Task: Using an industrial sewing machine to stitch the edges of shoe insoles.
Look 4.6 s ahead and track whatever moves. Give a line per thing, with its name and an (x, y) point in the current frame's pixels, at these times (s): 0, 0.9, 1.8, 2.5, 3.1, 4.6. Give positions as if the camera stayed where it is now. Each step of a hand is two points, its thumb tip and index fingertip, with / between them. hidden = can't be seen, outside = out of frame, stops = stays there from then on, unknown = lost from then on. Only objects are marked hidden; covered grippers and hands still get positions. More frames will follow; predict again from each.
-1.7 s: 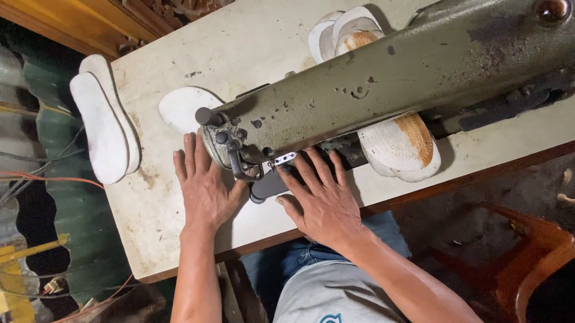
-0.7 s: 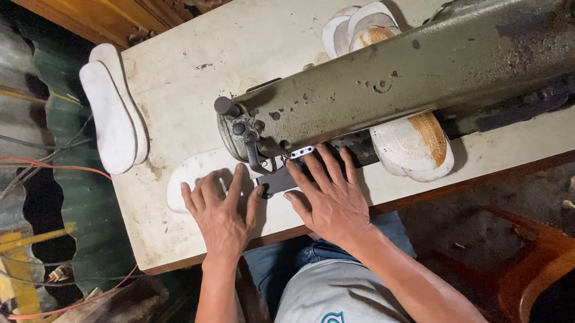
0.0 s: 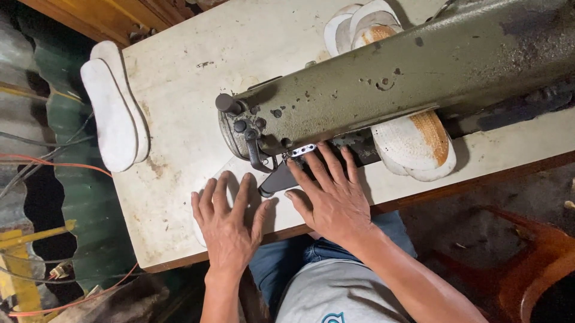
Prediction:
white shoe insole: (244, 193) (275, 200) (275, 189) (276, 175) (275, 166) (265, 143)
left hand: (268, 203)/(248, 175) (304, 267)/(283, 222) (302, 259)/(280, 211) (302, 245)/(281, 202) (296, 235)/(277, 194) (277, 214)/(265, 181)
right hand: (288, 195)/(288, 160) (297, 189)/(290, 162) (303, 186)/(291, 164) stops

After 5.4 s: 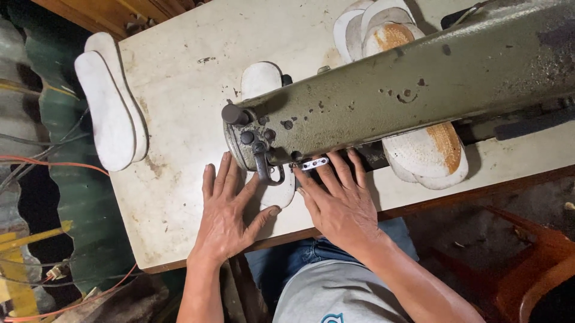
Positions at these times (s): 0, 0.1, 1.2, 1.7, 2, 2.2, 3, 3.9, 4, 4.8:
white shoe insole: (268, 135) (266, 135) (258, 122) (254, 116) (249, 113) (247, 114) (230, 126) (234, 181) (235, 188) (249, 196)
left hand: (276, 209)/(263, 173) (276, 207)/(264, 170) (280, 198)/(262, 159) (281, 190)/(260, 155) (280, 186)/(257, 152) (281, 183)/(257, 150) (272, 177)/(251, 152) (278, 191)/(267, 181) (280, 195)/(272, 177) (283, 192)/(268, 176)

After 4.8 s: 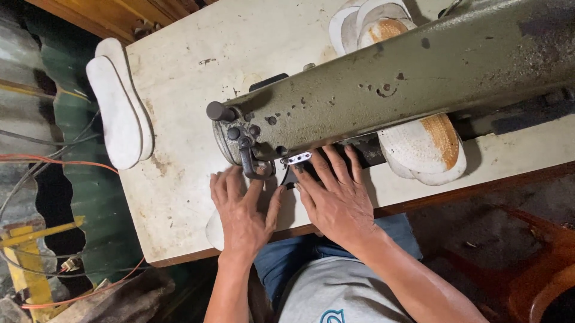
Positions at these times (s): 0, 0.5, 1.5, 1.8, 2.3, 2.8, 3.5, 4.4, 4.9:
white shoe insole: (247, 193) (255, 193) (266, 186) (267, 181) (265, 173) (261, 163) (257, 149) (246, 133) (241, 126)
left hand: (280, 189)/(266, 173) (281, 189)/(269, 170) (288, 258)/(272, 217) (290, 249)/(279, 216) (288, 239)/(278, 210) (283, 229)/(273, 199) (278, 215)/(268, 181) (268, 197)/(257, 164) (265, 188)/(253, 155)

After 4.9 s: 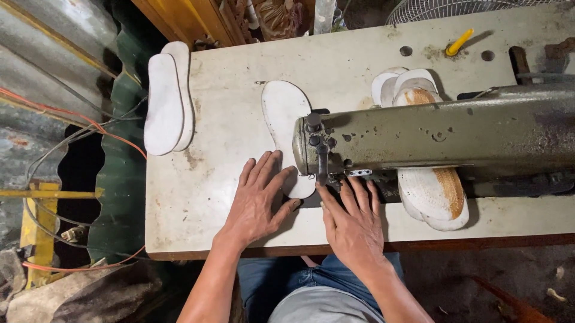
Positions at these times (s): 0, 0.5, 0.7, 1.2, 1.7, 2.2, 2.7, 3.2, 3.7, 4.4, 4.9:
white shoe insole: (289, 141) (283, 138) (281, 135) (269, 133) (256, 179) (259, 188) (296, 219) (305, 214) (304, 203) (303, 189) (302, 180)
left hand: (297, 200)/(292, 168) (297, 194)/(292, 163) (297, 189)/(291, 159) (298, 185)/(289, 160) (299, 198)/(292, 179) (290, 206)/(280, 178) (304, 227)/(295, 206) (305, 233)/(301, 207) (303, 227)/(297, 198) (314, 246)/(300, 199) (314, 249)/(301, 200)

